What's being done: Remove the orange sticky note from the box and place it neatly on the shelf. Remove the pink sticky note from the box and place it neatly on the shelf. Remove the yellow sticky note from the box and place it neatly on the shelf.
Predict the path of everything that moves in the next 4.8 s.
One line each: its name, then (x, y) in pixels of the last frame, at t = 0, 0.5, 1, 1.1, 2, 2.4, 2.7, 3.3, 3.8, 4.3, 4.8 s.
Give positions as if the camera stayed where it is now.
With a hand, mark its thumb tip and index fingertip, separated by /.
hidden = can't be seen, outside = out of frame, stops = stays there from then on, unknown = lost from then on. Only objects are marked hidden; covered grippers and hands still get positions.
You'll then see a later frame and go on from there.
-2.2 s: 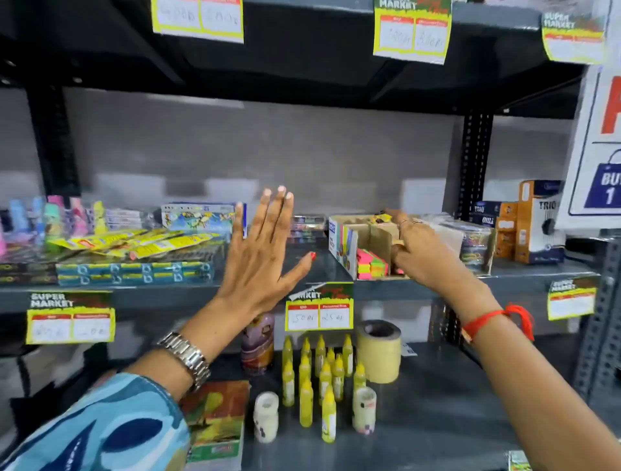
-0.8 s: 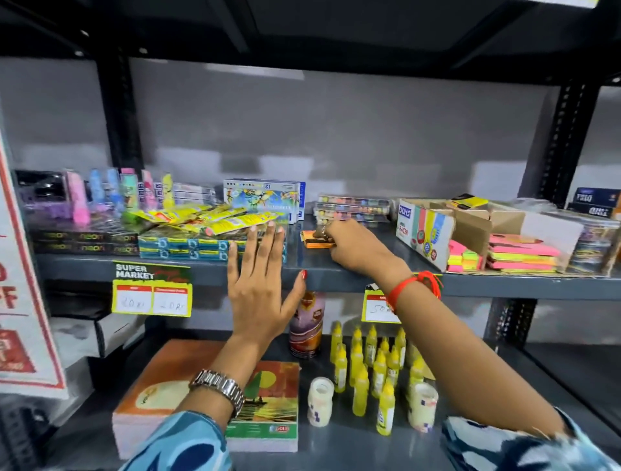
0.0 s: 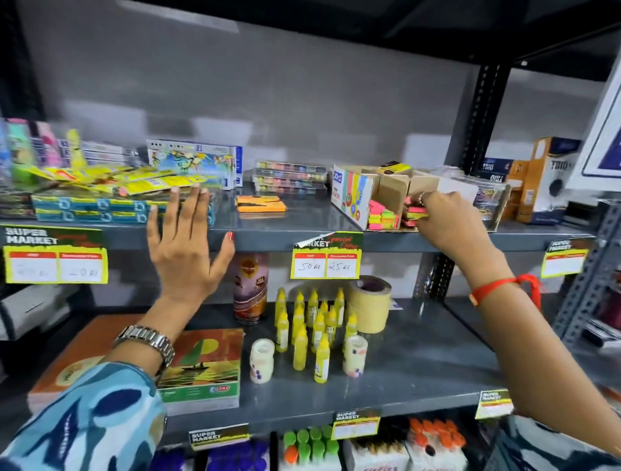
pink sticky note pack: (417, 209) (369, 141) (305, 210) (309, 210) (317, 212) stops
yellow sticky note pack: (424, 210) (424, 210) (424, 210) (424, 210) (424, 203) (295, 173) (251, 209) (265, 215) stops
orange sticky note pack: hidden hidden hidden hidden hidden (422, 211) (422, 211) (419, 211) (417, 212) (421, 180) (256, 168)
right hand: (430, 218)/(427, 205) (393, 153)/(382, 131) (327, 216)/(315, 209) (334, 212)/(319, 202) (434, 205)/(438, 197) (322, 184)/(311, 165) (270, 210)/(257, 206) (387, 203)/(378, 179) (421, 222)/(421, 200) (442, 188)/(449, 198) (277, 176)/(273, 174)

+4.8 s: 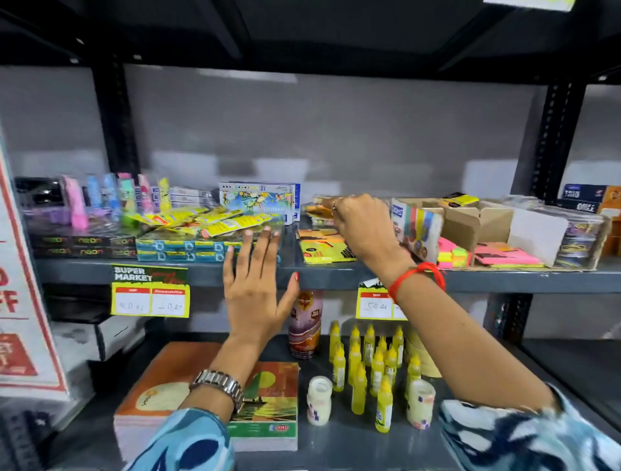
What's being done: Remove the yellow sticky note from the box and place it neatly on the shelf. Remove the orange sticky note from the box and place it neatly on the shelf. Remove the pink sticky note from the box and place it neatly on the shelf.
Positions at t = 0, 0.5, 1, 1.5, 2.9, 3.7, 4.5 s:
orange sticky note pack: (323, 209) (309, 231) (323, 233) stops
pink sticky note pack: (506, 255) (506, 255) (506, 255) (501, 254) (365, 241) (381, 244) (381, 244)
yellow sticky note pack: hidden hidden hidden hidden (512, 260) (496, 253) (393, 204)
right hand: (342, 215)/(337, 213) (335, 229)/(324, 225) (454, 213)/(439, 197) (476, 253)/(503, 241) (354, 232)/(379, 232) (474, 259)/(502, 238) (363, 210)/(400, 204)

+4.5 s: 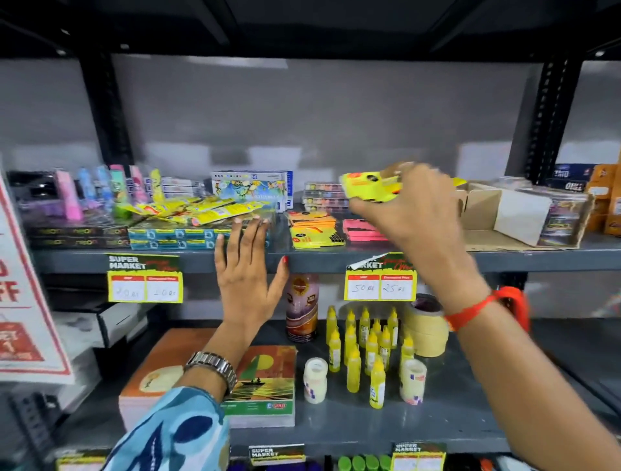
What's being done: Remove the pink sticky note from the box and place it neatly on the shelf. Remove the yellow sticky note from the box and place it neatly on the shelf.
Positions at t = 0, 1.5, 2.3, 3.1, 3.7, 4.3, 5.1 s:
pink sticky note pack: (363, 235) (363, 235) (363, 235) (363, 235) (349, 229) (355, 220) (452, 164)
yellow sticky note pack: (316, 237) (367, 179) (478, 237) (485, 245) stops
pink sticky note pack: (362, 227) (362, 227) (362, 227) (362, 227) (349, 223) (355, 215) (452, 155)
yellow sticky note pack: (371, 185) (366, 172) (477, 231) (478, 236) (486, 240) stops
right hand: (343, 193)/(381, 186) (350, 182)/(373, 169) (452, 239)/(464, 232) (480, 211)/(470, 229) (335, 236)/(353, 213) (374, 219)/(355, 201) (476, 168)/(465, 145)

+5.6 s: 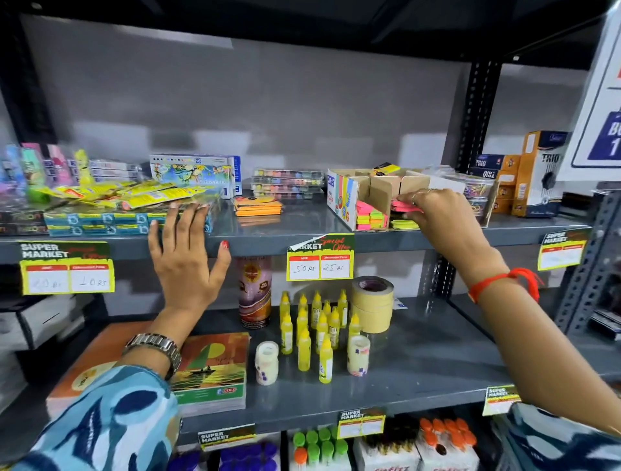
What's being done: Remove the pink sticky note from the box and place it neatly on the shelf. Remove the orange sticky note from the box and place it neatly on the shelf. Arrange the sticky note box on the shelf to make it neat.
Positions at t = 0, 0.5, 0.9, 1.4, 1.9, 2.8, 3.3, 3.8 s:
orange sticky note pack: (258, 211) (258, 211) (258, 211) (236, 206) (253, 193) (401, 202) (405, 195) (405, 195)
orange sticky note pack: (257, 204) (257, 204) (257, 204) (236, 200) (253, 187) (401, 196) (405, 191) (405, 191)
left hand: (221, 235)/(197, 204) (220, 234)/(197, 203) (221, 234)/(198, 203) (221, 236)/(198, 204) (221, 235)/(197, 203) (247, 221)/(219, 193) (362, 166)/(352, 190) (362, 169)/(339, 173)
right hand: (413, 210)/(402, 195) (425, 206)/(407, 195) (260, 202)/(278, 195) (227, 211)/(247, 202) (249, 181)/(279, 195) (402, 184)/(419, 221) (445, 160)/(441, 167) (414, 167)/(441, 156)

